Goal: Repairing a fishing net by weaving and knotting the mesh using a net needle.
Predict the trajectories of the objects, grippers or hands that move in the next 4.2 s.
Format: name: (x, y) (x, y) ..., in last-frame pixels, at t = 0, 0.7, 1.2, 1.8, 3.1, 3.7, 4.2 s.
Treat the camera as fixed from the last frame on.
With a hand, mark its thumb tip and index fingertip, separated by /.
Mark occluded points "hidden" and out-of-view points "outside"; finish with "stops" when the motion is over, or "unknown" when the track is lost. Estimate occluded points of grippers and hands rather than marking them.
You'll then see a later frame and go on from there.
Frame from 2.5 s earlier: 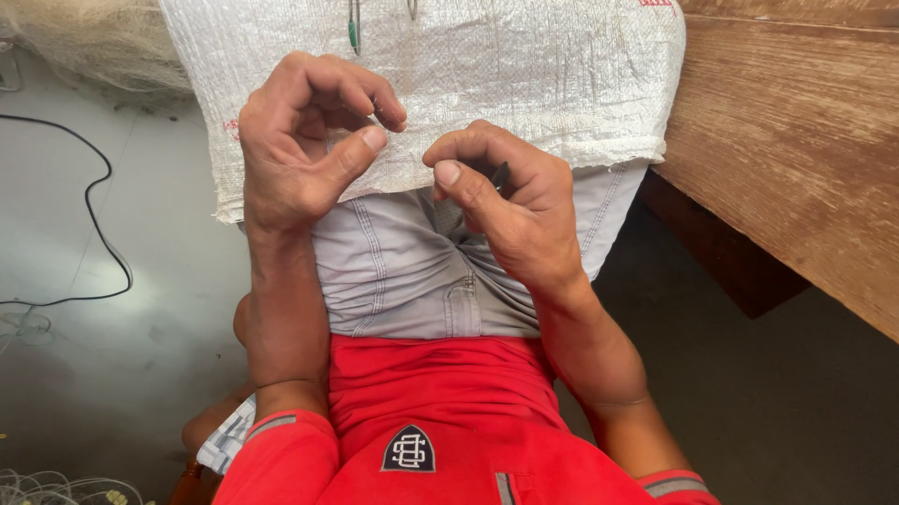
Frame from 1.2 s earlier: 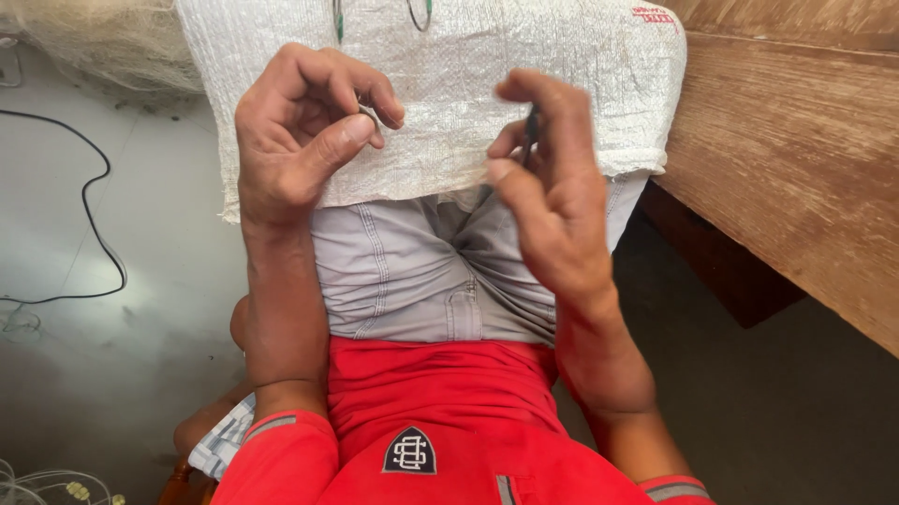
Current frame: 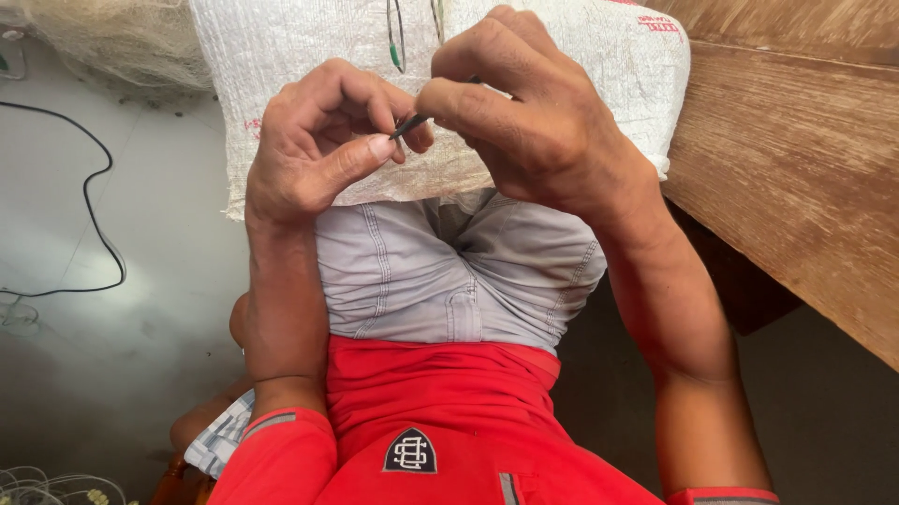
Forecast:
black net needle: (438, 104) (382, 197) (420, 165) (464, 130) (527, 152) (483, 166) (503, 197)
clear nylon net mesh being mended: (395, 130) (396, 122) (394, 121) (399, 127) (377, 111) (400, 114) (396, 119)
left hand: (397, 144)/(382, 126) (380, 129)/(378, 121) (414, 155)/(376, 124) (403, 125)/(374, 117) (371, 124)/(360, 110) (388, 124)/(393, 123) (380, 130)/(386, 123)
right hand: (447, 91)/(423, 111) (366, 260)/(357, 257) (279, 400)/(274, 393) (460, 129)/(459, 116) (532, 155)/(506, 139) (444, 151)/(440, 143) (473, 178)/(465, 178)

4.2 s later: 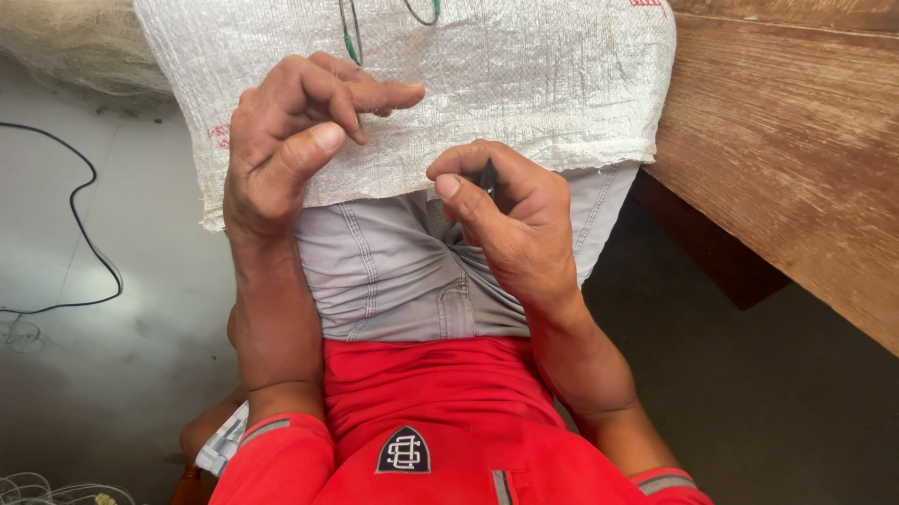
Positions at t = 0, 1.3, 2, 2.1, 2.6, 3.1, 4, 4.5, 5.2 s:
black net needle: (478, 196) (454, 202) (492, 145) (492, 140) (474, 161) (455, 132) (404, 53) (374, 93) (348, 111)
clear nylon net mesh being mended: (354, 123) (359, 137) (329, 119) (328, 117) (335, 104) (364, 99) (320, 114) (327, 108) (324, 106)
left hand: (337, 137)/(345, 127) (342, 146)/(359, 139) (328, 115)/(299, 113) (342, 121)/(288, 113) (332, 105)/(303, 99) (381, 99)/(342, 110) (311, 88)/(272, 96) (319, 86)/(287, 94) (369, 96)/(329, 84)
right hand: (444, 179)/(437, 178) (425, 189)/(415, 193) (446, 139)/(439, 136) (446, 136)/(439, 135) (430, 148)/(425, 144) (356, 160)/(361, 162) (418, 57)/(369, 27) (387, 80)/(360, 75) (329, 99)/(318, 85)

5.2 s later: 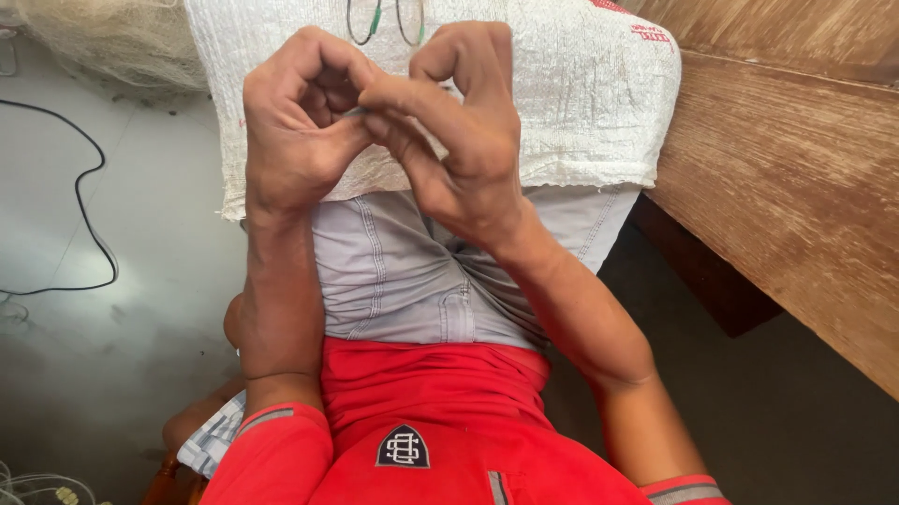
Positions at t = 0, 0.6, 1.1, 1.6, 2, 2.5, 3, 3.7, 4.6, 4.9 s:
black net needle: (386, 115) (343, 128) (474, 132) (442, 129) (427, 127) (428, 121) (406, 103) (494, 49) (480, 135) (480, 135)
clear nylon net mesh being mended: (358, 109) (367, 114) (374, 119) (372, 119) (370, 119) (378, 122) (375, 100) (398, 101) (377, 112) (380, 104)
left hand: (401, 103)/(366, 89) (386, 106)/(363, 89) (376, 88)/(341, 82) (369, 93)/(330, 86) (369, 93)/(335, 87) (381, 93)/(347, 88) (372, 87)/(342, 81) (393, 89)/(362, 87) (373, 100)/(339, 90) (374, 99)/(343, 92)
right hand: (370, 103)/(361, 90) (351, 108)/(335, 114) (468, 135)/(455, 120) (419, 122)/(419, 113) (412, 123)/(412, 114) (420, 118)/(426, 79) (403, 97)/(400, 43) (503, 59)/(518, 31) (456, 127)/(448, 127) (447, 124)/(438, 126)

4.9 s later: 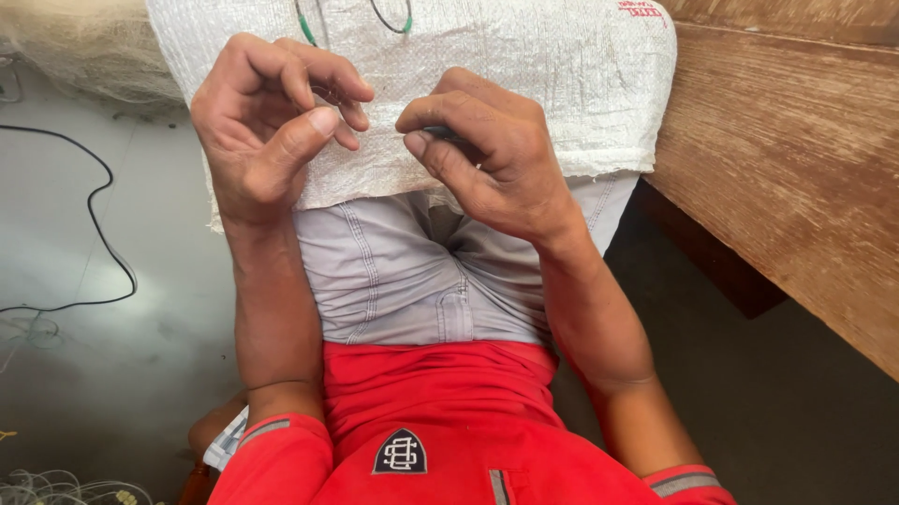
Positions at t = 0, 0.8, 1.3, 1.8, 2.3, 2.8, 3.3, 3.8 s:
black net needle: (447, 136) (451, 228) (473, 175) (437, 170) (422, 148) (415, 137) (379, 139) (507, 88)
clear nylon net mesh being mended: (341, 112) (365, 152) (334, 141) (350, 132) (360, 129) (362, 136) stops
left hand: (334, 107)/(302, 102) (367, 161)/(338, 146) (330, 149)/(311, 136) (348, 138)/(328, 127) (349, 140)/(338, 128) (348, 141)/(351, 122) stops
right hand: (411, 127)/(402, 131) (433, 202)/(412, 204) (444, 169)/(438, 163) (446, 169)/(429, 149) (420, 147)/(415, 121) (411, 147)/(417, 112) (366, 131)/(369, 103) (479, 81)/(469, 88)

